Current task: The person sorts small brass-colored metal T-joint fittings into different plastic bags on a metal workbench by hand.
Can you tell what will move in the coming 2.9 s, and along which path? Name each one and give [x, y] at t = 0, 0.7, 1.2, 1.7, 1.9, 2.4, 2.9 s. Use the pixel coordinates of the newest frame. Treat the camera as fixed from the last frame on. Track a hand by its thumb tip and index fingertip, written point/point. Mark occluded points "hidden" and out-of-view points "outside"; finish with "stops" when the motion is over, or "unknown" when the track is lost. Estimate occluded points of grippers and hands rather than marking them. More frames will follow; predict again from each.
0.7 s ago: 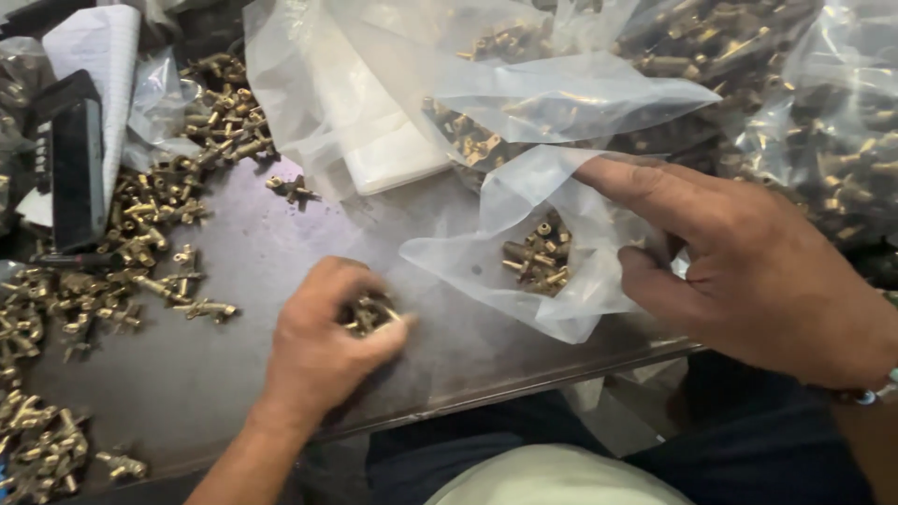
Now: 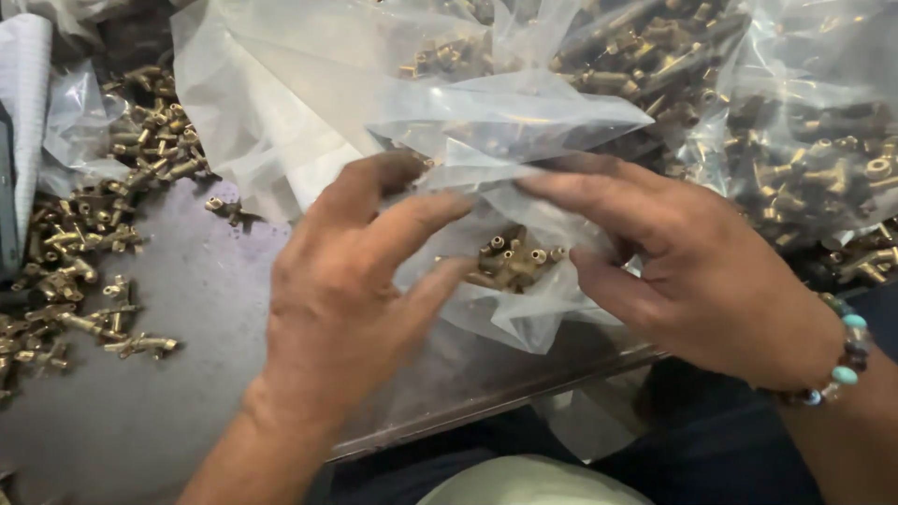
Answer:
brass T-joint fitting: [143, 345] [153, 362] [158, 371] [323, 388] stops
brass T-joint fitting: [119, 299] [130, 320] [134, 329] [279, 327] [279, 327] [279, 327] [288, 334]
dark brass T-joint fitting: [233, 212] [233, 212] [233, 212] [233, 212] [233, 212] [230, 251] [273, 295]
left hand: [463, 258]/[460, 215] [190, 258]/[137, 225] [168, 324]/[134, 315] [223, 385]/[203, 354] [233, 379]/[234, 349] [238, 262]/[235, 239] [354, 405]/[282, 286]
right hand: [584, 268]/[530, 176] [574, 274]/[521, 208] [544, 284]/[487, 225] [538, 277]/[488, 218] [541, 277]/[495, 221] [542, 282]/[497, 224] [543, 287]/[493, 226]

